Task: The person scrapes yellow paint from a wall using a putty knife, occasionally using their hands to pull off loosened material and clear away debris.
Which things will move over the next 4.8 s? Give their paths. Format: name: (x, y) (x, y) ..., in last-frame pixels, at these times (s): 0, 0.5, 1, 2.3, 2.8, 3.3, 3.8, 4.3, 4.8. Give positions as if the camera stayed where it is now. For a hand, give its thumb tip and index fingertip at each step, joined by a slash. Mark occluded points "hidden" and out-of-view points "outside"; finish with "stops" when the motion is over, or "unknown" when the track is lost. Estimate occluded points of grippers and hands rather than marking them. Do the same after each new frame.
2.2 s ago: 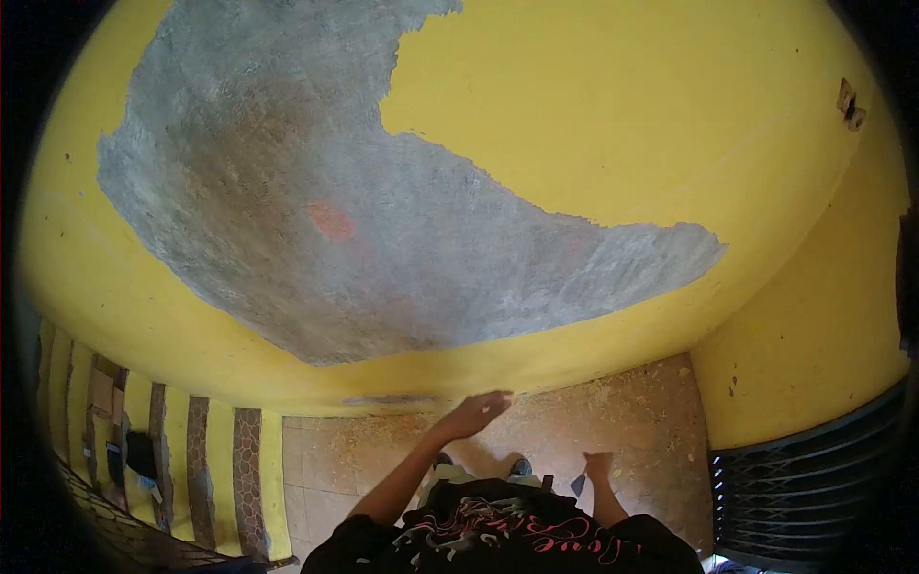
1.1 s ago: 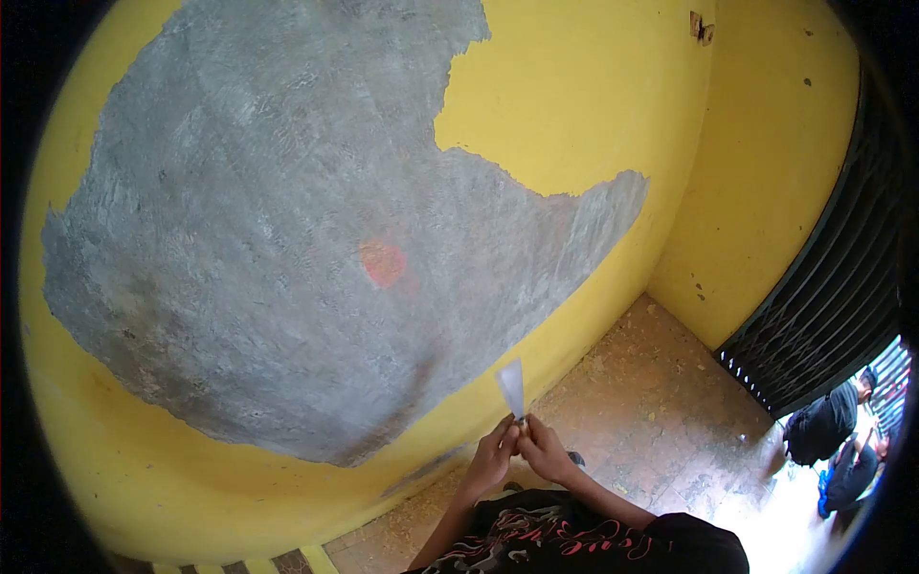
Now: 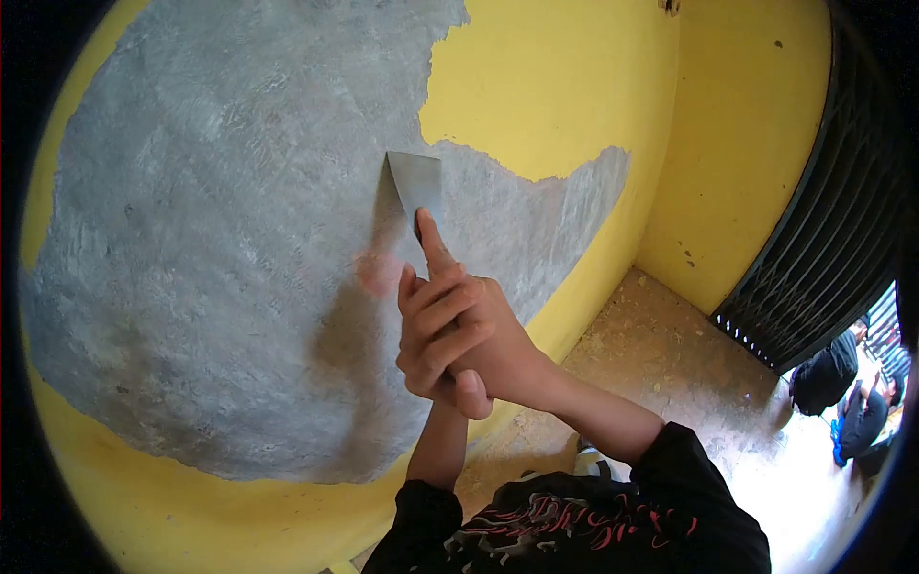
putty knife with wooden handle: (424, 230) (399, 220) (397, 226) (400, 205) (419, 194) (418, 202) (412, 205) (594, 360) (635, 398)
left hand: (464, 365)/(475, 318) (368, 339)/(389, 307) (382, 317)/(400, 287) (407, 277)/(419, 262) (413, 247)/(424, 242) (403, 263)/(422, 249) (415, 255)/(438, 238) (458, 327)/(468, 314) (456, 491)/(455, 489)
right hand: (416, 320)/(424, 208) (377, 299)/(419, 185) (370, 277)/(422, 176) (366, 237)/(365, 197) (381, 210)/(369, 232) (383, 204)/(366, 239) (378, 227)/(357, 197) (422, 296)/(422, 226) (669, 520)/(673, 519)

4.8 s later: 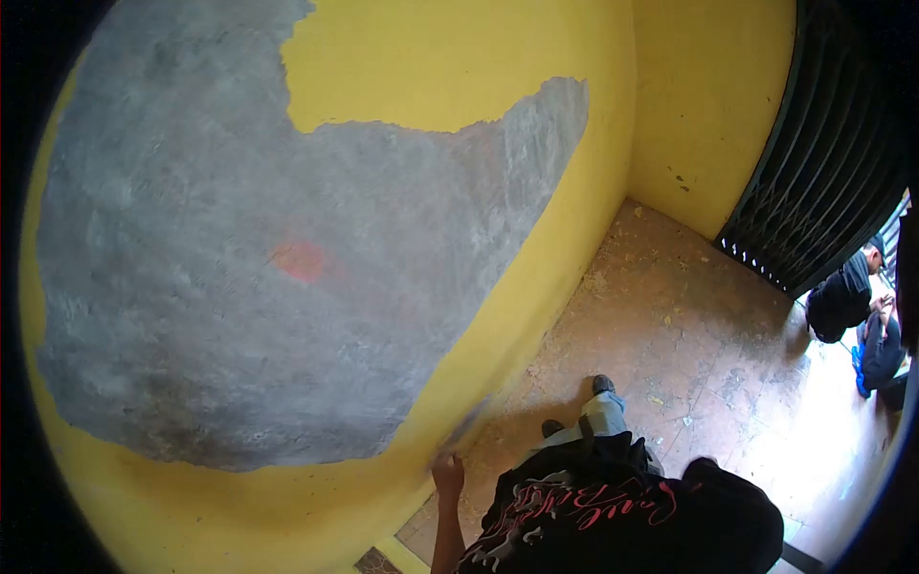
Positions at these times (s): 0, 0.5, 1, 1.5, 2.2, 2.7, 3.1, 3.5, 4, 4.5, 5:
putty knife with wooden handle: (622, 339) (654, 350) (634, 324) (675, 336) (565, 204) outside (192, 33) (198, 17) (179, 48) (218, 69) (196, 7)
left hand: (458, 453)/(457, 451) (500, 408)/(499, 404) (527, 434)/(526, 434) (529, 459)/(528, 462) (369, 395)/(374, 386) (250, 396)/(234, 378) (257, 346)/(228, 307) (119, 137)/(94, 87) (119, 118)/(100, 77) (119, 128)/(103, 89) (117, 131)/(99, 95)
right hand: (688, 463)/(692, 461) (648, 355)/(648, 344) (629, 330)/(635, 324) (667, 341)/(669, 336) (588, 186)/(589, 191) unknown

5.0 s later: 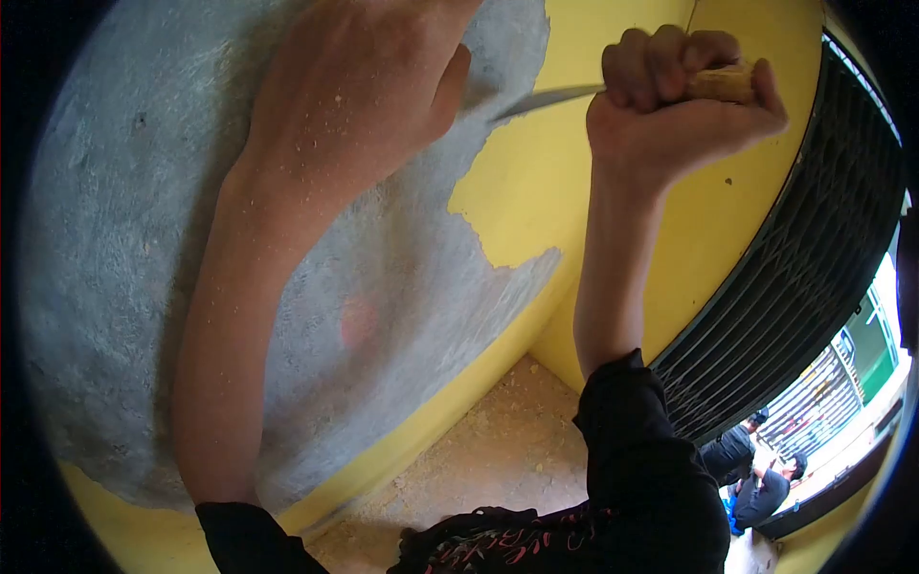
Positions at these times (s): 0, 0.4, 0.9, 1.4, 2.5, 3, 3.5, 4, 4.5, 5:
putty knife with wooden handle: (603, 89) (646, 85) (562, 93) (604, 91) (594, 105) (605, 83) (620, 86) (614, 91) (609, 90) (561, 122)
right hand: (744, 60)/(675, 51) (819, 114)/(757, 85) (726, 61)/(652, 62) (743, 75)/(673, 73) (725, 84)/(656, 78) (744, 62)/(682, 68) (762, 84)/(697, 82) (753, 84)/(679, 97) (728, 64)/(667, 67) (712, 113)/(615, 105)

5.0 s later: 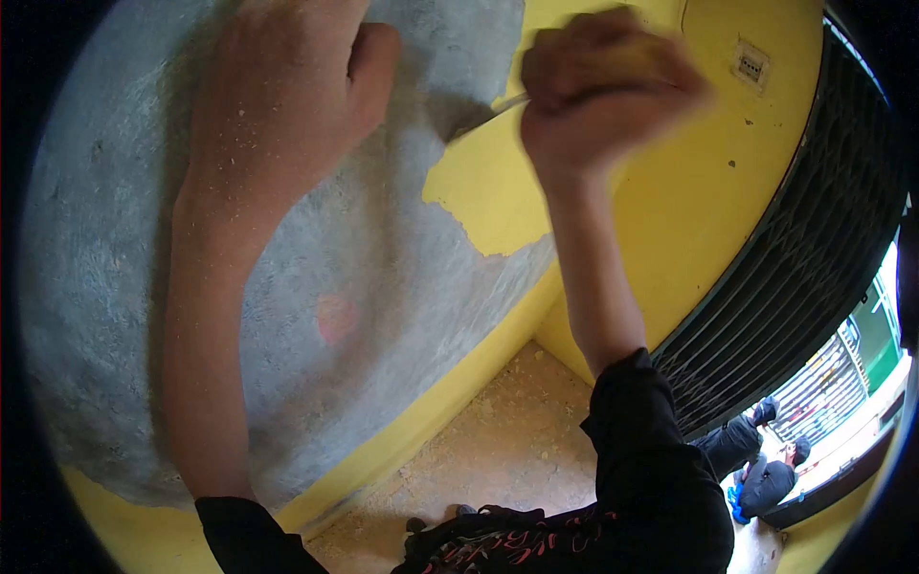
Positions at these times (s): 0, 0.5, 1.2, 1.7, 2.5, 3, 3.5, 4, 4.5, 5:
putty knife with wooden handle: (524, 98) (429, 206) (406, 247) (409, 241) (420, 273) (440, 250) (558, 488) (580, 530) (588, 545) (554, 537)
left hand: (348, 15)/outside (342, 16)/outside (333, 22)/outside (350, 23)/outside (369, 19)/outside (356, 24)/outside (395, 290)/(417, 223) (492, 307)/(502, 267) (443, 508)/(429, 490) outside
right hand: (701, 78)/(585, 74) (386, 310)/(405, 269) (377, 463)/(376, 397) (350, 419)/(366, 356) (411, 484)/(389, 396) (427, 482)/(418, 390) (495, 470)/(497, 468) (570, 507)/(570, 512) (595, 533)/(587, 543) (555, 538)/(558, 535)

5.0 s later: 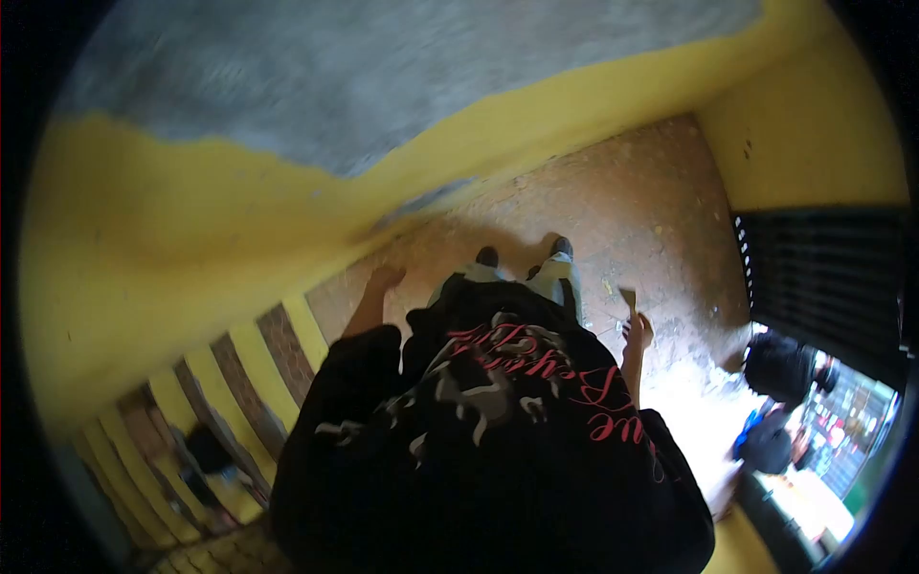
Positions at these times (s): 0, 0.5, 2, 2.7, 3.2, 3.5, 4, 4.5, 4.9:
putty knife with wooden handle: (632, 310) (614, 258) outside hidden hidden (621, 84) (638, 191) (641, 258) (621, 301)
left hand: (407, 270)/(395, 267) (468, 228)/(463, 226) outside outside outside (533, 37)/(542, 39) (599, 117)/(600, 113) (571, 118)/(576, 112) (140, 206)/(130, 158)
right hand: (633, 311)/(637, 310) (621, 274)/(618, 269) outside unknown

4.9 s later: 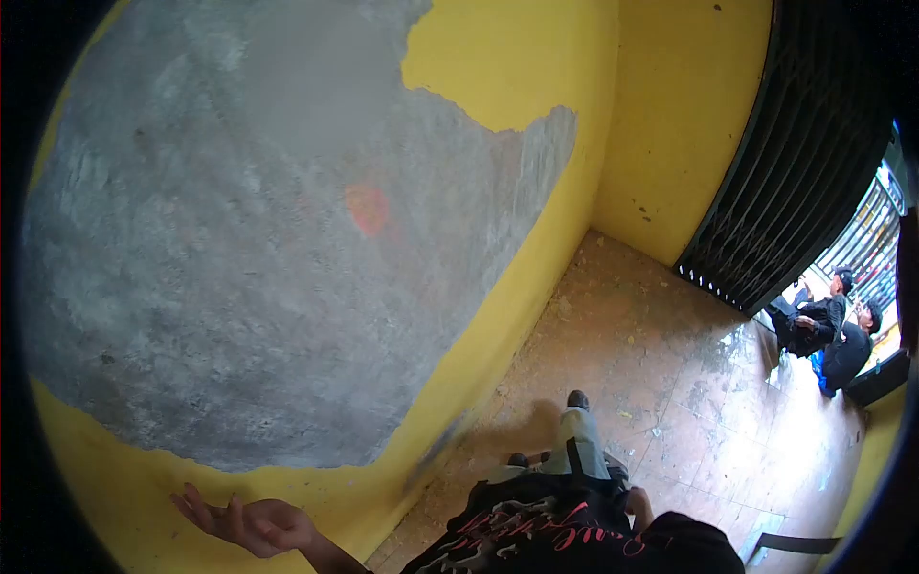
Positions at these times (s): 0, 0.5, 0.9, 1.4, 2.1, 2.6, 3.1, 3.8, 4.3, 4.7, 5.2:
putty knife with wooden handle: (637, 419) (646, 465) (665, 437) (664, 409) (588, 290) (524, 171) (490, 103) (572, 115) (578, 90) (449, 4) outside
left hand: (256, 525)/(229, 491) (237, 507)/(217, 467) (331, 417)/(339, 392) (394, 404)/(404, 384) (530, 313)/(533, 299) (548, 173)/(545, 204) (470, 92)/(497, 117) (568, 100)/(567, 120) (563, 130)/(584, 139) (493, 112)/(429, 83) (431, 53)/(377, 72)
right hand: (624, 494)/(623, 495) (637, 469)/(650, 460) (653, 441)/(671, 427) (652, 425)/(671, 402) (584, 312)/(589, 274) (559, 217)/(534, 158) (568, 116)/(525, 90) (619, 125)/(591, 142) (626, 46)/(579, 49) (511, 20)/outside outside

